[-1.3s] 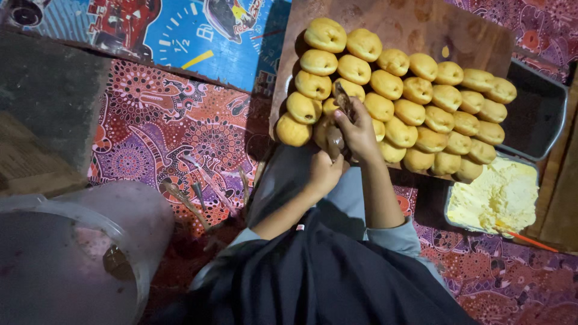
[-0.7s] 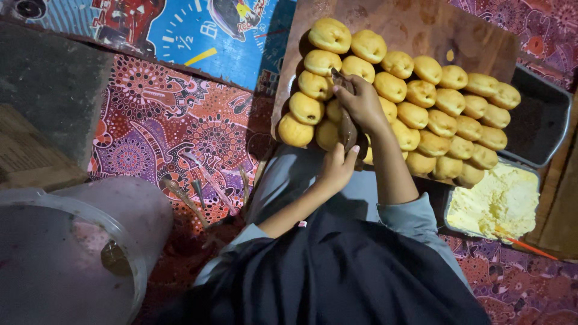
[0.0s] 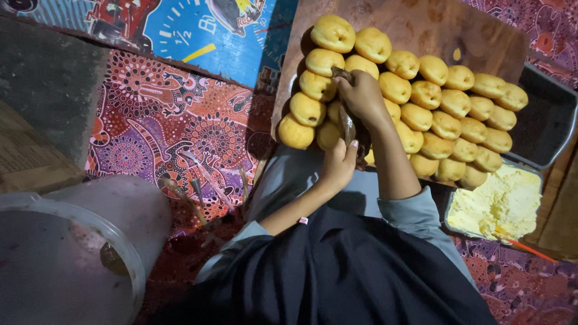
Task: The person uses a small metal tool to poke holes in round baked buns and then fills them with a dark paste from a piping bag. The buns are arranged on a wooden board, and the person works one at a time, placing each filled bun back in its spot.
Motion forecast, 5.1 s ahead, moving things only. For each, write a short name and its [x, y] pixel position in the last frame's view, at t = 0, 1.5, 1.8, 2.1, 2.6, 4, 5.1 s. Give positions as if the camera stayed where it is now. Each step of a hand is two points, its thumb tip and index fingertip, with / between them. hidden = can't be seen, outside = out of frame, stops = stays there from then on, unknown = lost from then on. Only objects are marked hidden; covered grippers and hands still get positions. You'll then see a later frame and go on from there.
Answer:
piping bag of dark chocolate paste: [348, 113] [353, 114] [354, 100] [359, 79] [353, 81] [353, 86] [404, 238]
left hand: [357, 141]/[351, 150] [358, 144]/[354, 135] [350, 129]/[346, 116] [356, 126]/[354, 105] [355, 119]/[348, 96] [354, 118]/[348, 99] [398, 264]/[399, 253]
right hand: [337, 78]/[347, 84] [348, 81]/[347, 84] [353, 83]/[351, 73] [352, 57]/[354, 53] [346, 53]/[351, 53] [343, 45]/[348, 56] [399, 216]/[400, 211]

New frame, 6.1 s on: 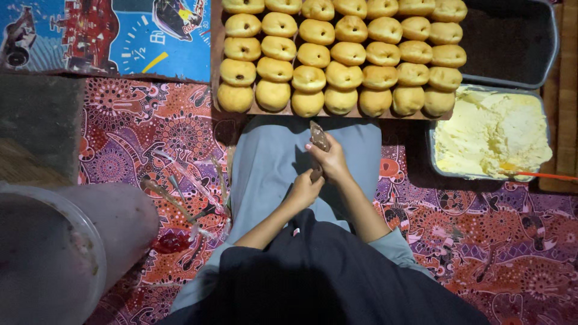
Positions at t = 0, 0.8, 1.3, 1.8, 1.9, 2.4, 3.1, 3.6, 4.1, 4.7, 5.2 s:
piping bag of dark chocolate paste: [319, 152] [314, 148] [312, 148] [316, 150] [318, 148] [330, 147] [346, 155] [346, 158] [351, 162] [354, 160] [366, 160]
left hand: [322, 178]/[319, 178] [318, 172]/[319, 174] [315, 167]/[315, 175] [317, 169]/[318, 174] [319, 173]/[319, 173] [328, 167]/[325, 162] [343, 171]/[337, 167] [339, 176]/[336, 159] [344, 188]/[345, 174] [343, 192]/[348, 171] [350, 200]/[357, 184]
right hand: [308, 147]/[313, 142] [305, 130]/[308, 131] [306, 122]/[310, 130] [305, 130]/[308, 133] [306, 139]/[312, 136] [324, 140]/[330, 128] [342, 150]/[351, 135] [341, 152]/[348, 138] [344, 152]/[348, 145] [346, 152]/[351, 149] [362, 144]/[365, 150]

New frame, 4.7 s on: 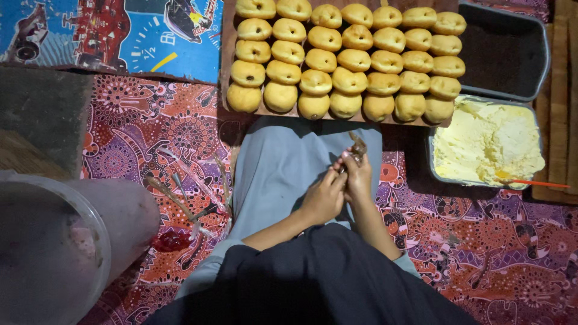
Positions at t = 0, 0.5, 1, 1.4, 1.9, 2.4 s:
piping bag of dark chocolate paste: [351, 161] [364, 160] [347, 145] [336, 121] [330, 116] [327, 115]
left hand: [340, 192]/[346, 171] [347, 199]/[354, 183] [340, 187]/[345, 172] [329, 162]/[330, 150] [324, 154]/[325, 144] [326, 149]/[330, 141]
right hand: [344, 153]/[349, 150] [360, 145]/[363, 151] [337, 129]/[340, 124] [325, 104]/[326, 104] [322, 98]/[331, 98] [325, 103]/[324, 95]

